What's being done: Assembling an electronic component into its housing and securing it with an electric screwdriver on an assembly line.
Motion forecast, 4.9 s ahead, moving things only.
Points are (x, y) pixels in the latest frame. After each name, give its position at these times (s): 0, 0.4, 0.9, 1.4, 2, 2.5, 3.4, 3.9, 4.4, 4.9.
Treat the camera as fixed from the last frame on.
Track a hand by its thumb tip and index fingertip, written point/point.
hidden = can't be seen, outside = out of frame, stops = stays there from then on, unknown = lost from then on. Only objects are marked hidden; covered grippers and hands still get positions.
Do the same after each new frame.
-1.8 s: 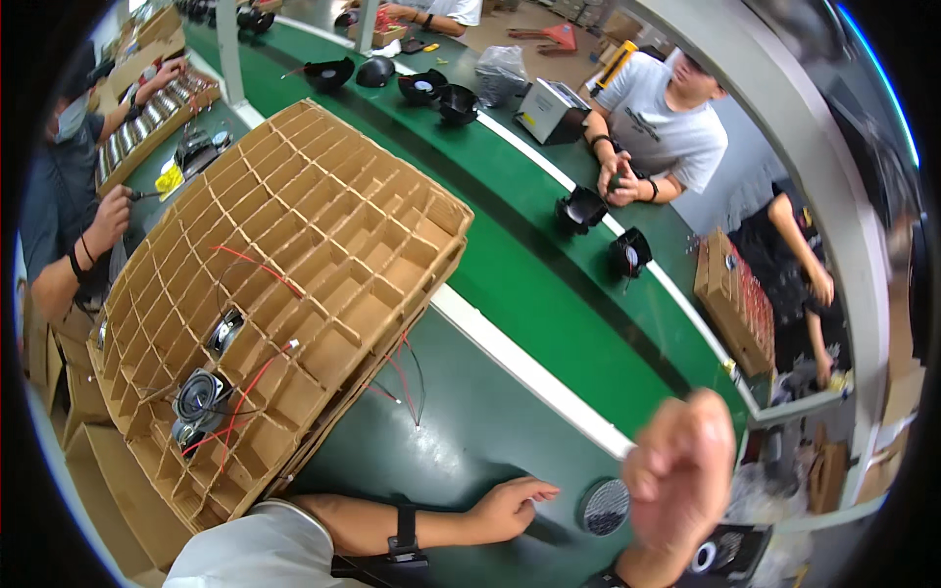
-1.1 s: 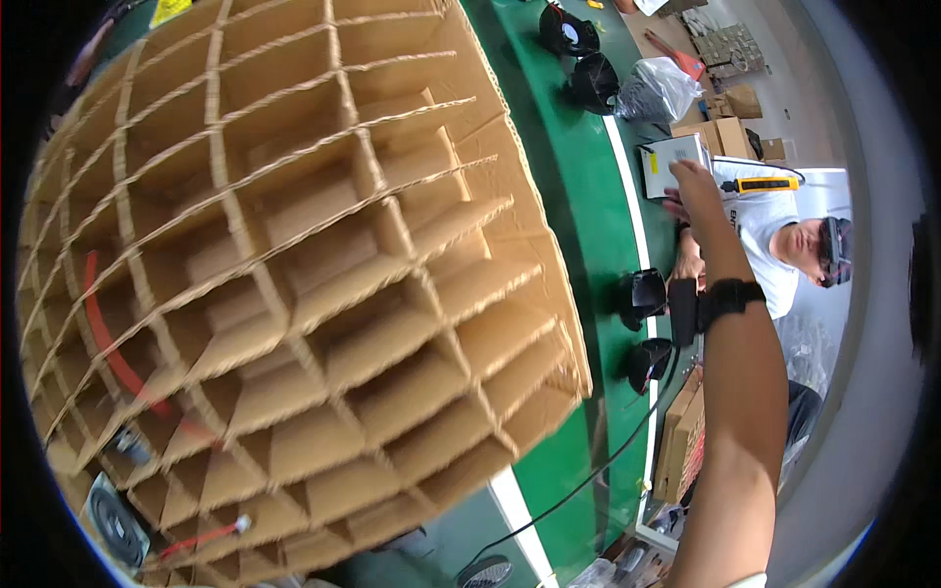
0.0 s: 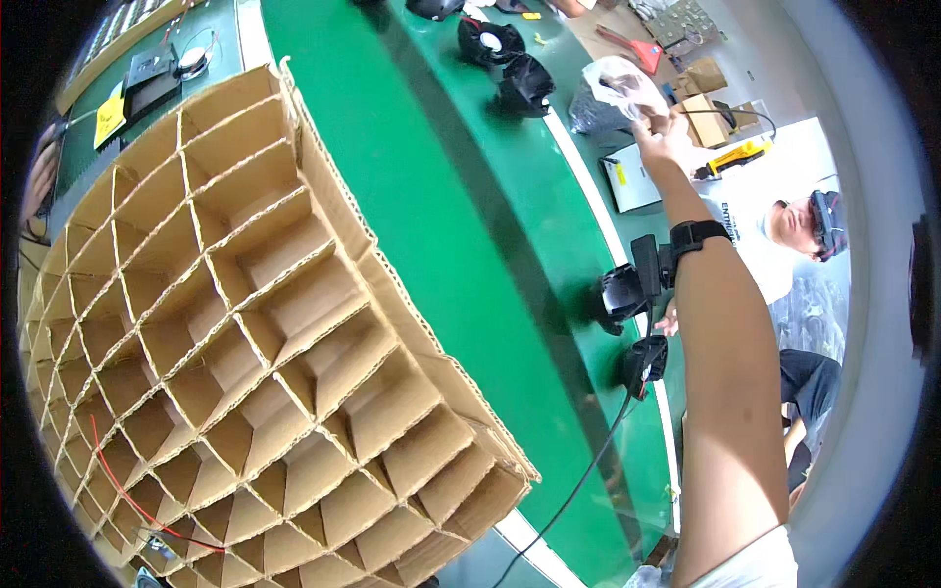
clear plastic bag of black screws: (615, 97) (623, 122) (647, 163) (603, 491) outside outside outside (439, 585) (427, 584) outside
left hand: (496, 476)/(514, 453) (490, 480)/(511, 454) (527, 462)/(550, 434) (464, 494)/(473, 464) outside outside outside outside outside outside
right hand: (625, 124)/(672, 112) (613, 124)/(661, 98) (693, 142)/(695, 158) (693, 462)/(680, 495) outside outside outside/(422, 586) outside/(404, 565) (392, 582)/(398, 566) outside

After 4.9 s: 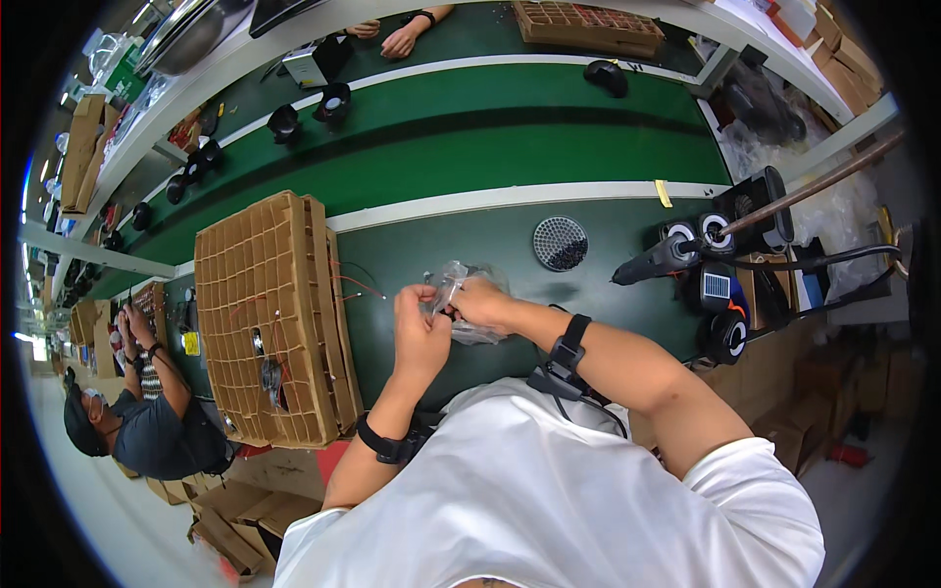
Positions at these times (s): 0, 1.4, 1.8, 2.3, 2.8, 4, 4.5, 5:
clear plastic bag of black screws: (465, 301) (458, 305) (462, 310) (460, 314) (461, 312) (472, 302) (475, 300) (485, 303)
left hand: (438, 316)/(427, 290) (432, 321)/(424, 296) (421, 329)/(418, 308) (419, 331)/(417, 311) (422, 331)/(420, 310) (437, 318)/(435, 288) (449, 310)/(442, 281) (463, 274)/(460, 263)
right hand: (445, 296)/(448, 311) (481, 253)/(489, 272) (572, 197)/(569, 211) (562, 202)/(561, 220) (562, 209)/(559, 224) (567, 244)/(553, 236) (569, 251)/(555, 221) (513, 333)/(492, 282)

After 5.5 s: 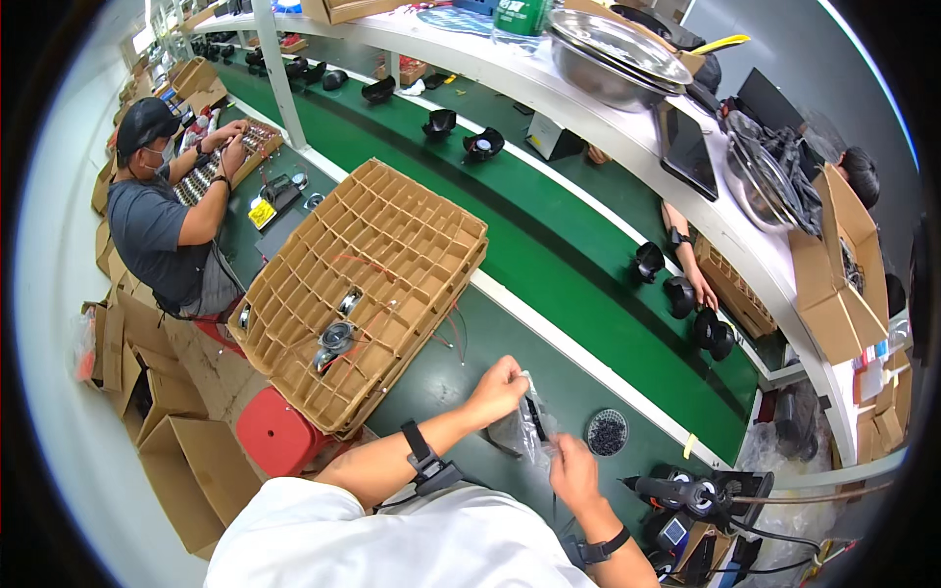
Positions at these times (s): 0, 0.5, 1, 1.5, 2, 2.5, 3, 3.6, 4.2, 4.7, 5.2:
clear plastic bag of black screws: (523, 426) (530, 429) (541, 204) (525, 121) (510, 122) stops
left hand: (527, 378)/(521, 380) (528, 381)/(528, 371) (474, 379)/(475, 371) (502, 385)/(502, 379) (490, 419)/(492, 413) (465, 377)/(471, 371) (531, 392)/(538, 392) (527, 391)/(533, 394) (487, 417)/(496, 402) unknown
right hand: (553, 455)/(556, 440) (542, 421)/(548, 419) (564, 183)/(575, 195) (537, 98)/(546, 103) (523, 98)/(545, 107) (558, 346)/(546, 360) (472, 575)/(465, 576) (465, 552)/(460, 550) (514, 533)/(515, 528) outside (673, 465)/(665, 463)

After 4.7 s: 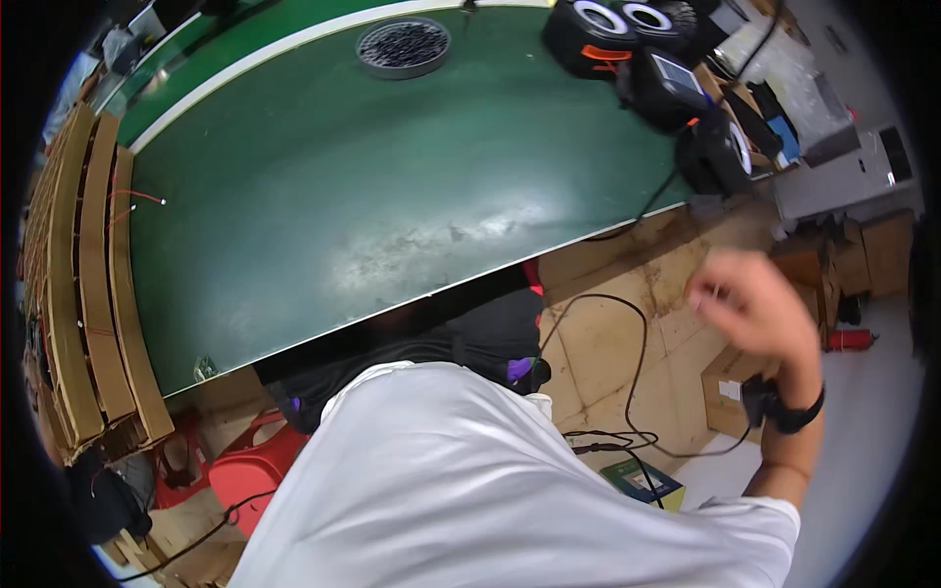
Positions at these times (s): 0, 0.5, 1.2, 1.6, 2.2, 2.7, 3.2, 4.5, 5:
round gray perforated screw tray: (403, 47) (403, 47) (403, 47) (403, 47) (403, 47) (403, 47) (414, 51) (416, 72) (402, 60)
black housing with speaker and red wire: outside outside outside outside outside (280, 135) (280, 139) (282, 138) (277, 127)
right hand: (698, 310)/(696, 303) outside outside outside outside (351, 135)/(356, 113) (392, 87)/(454, 8) (404, 113)/(447, 24) (470, 15)/outside

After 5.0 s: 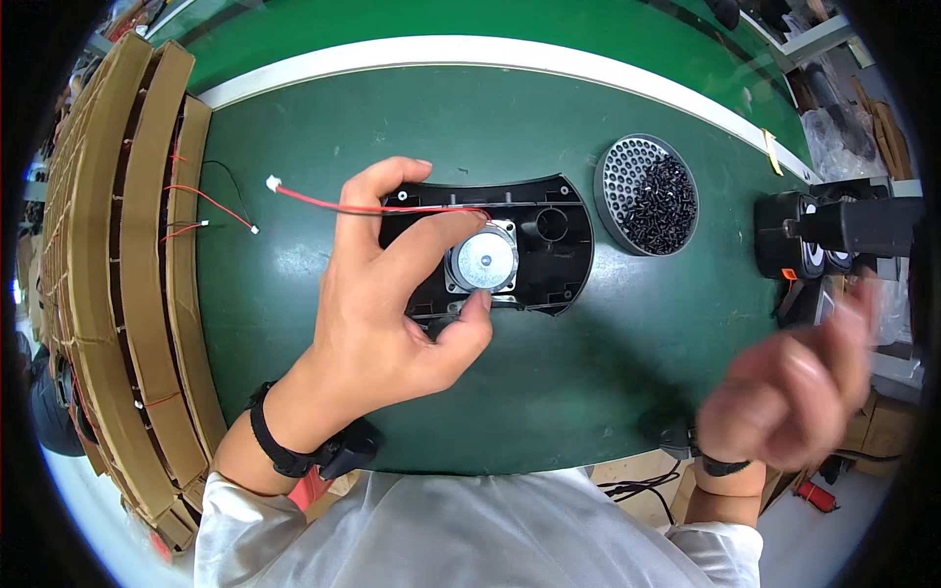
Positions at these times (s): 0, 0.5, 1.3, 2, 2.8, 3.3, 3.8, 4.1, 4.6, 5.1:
black housing with speaker and red wire: (485, 253) (499, 244) (487, 251) (483, 230) (480, 231) (479, 232) (470, 232) (472, 236) (477, 239) (489, 240)
black electric screwdriver: (870, 225) (855, 231) (820, 220) (827, 171) (783, 144) (784, 145) (793, 317) (686, 294) (644, 303) (637, 320)
left hand: (467, 301)/(472, 228) (472, 302)/(476, 229) (471, 304)/(472, 232) (446, 293)/(444, 218) (441, 292)/(436, 216) (448, 292)/(442, 215) (462, 287)/(468, 207) (468, 293)/(471, 210) (474, 296)/(482, 214) (481, 300)/(499, 222)
right hand: (785, 390)/(805, 345) (887, 195)/(877, 157) (879, 229)/(847, 195) (877, 152)/(841, 106) (746, 91)/(756, 67) (747, 98)/(759, 67) unknown

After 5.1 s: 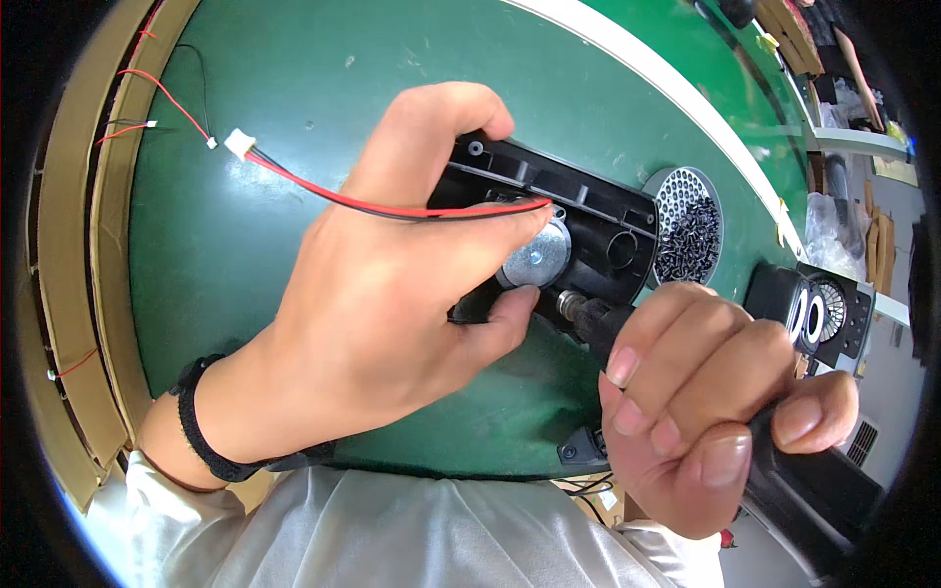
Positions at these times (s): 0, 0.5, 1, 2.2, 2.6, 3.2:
black housing with speaker and red wire: (537, 243) (517, 225) (484, 265) (478, 230) (501, 237) (518, 235)
black electric screwdriver: (720, 419) (842, 413) (840, 399) (839, 271) (848, 341) (754, 388)
left hand: (487, 302)/(551, 220) (485, 270)/(506, 189) (453, 349)/(494, 226) (411, 315)/(476, 192) (428, 316)/(512, 205) (429, 320)/(529, 206)

